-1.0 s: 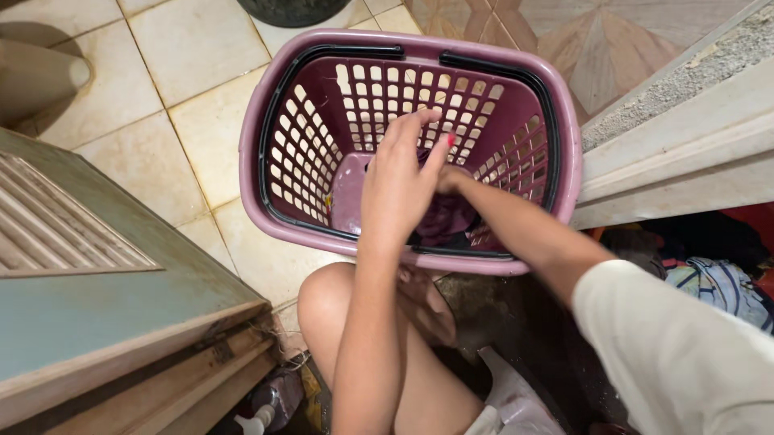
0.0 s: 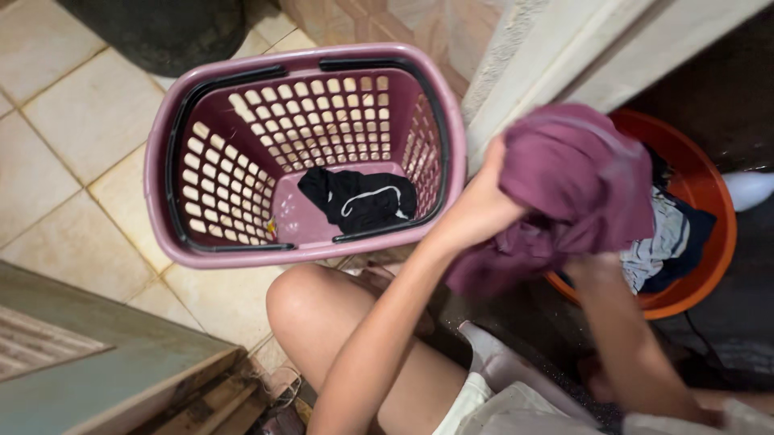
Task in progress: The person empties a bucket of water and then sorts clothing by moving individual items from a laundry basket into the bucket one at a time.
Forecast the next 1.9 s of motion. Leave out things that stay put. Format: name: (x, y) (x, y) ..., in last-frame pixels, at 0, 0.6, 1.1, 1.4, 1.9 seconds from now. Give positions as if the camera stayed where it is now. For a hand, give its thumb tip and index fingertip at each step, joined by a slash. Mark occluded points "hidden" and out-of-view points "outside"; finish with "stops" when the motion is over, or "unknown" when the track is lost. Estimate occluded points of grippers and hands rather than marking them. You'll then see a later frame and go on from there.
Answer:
purple garment: (566, 193) (599, 186) stops
black garment with white drawstring: (360, 201) (360, 201) (339, 197) (374, 207) (358, 104)
left hand: (540, 188)/(515, 129) (320, 105)/(312, 83) (274, 108)/(257, 92) (263, 119)/(246, 106) (287, 105)/(284, 131)
right hand: (582, 208)/(602, 167) (465, 181)/(464, 160) (300, 146)/(274, 124) (348, 209)/(336, 201) (417, 150)/(411, 119)

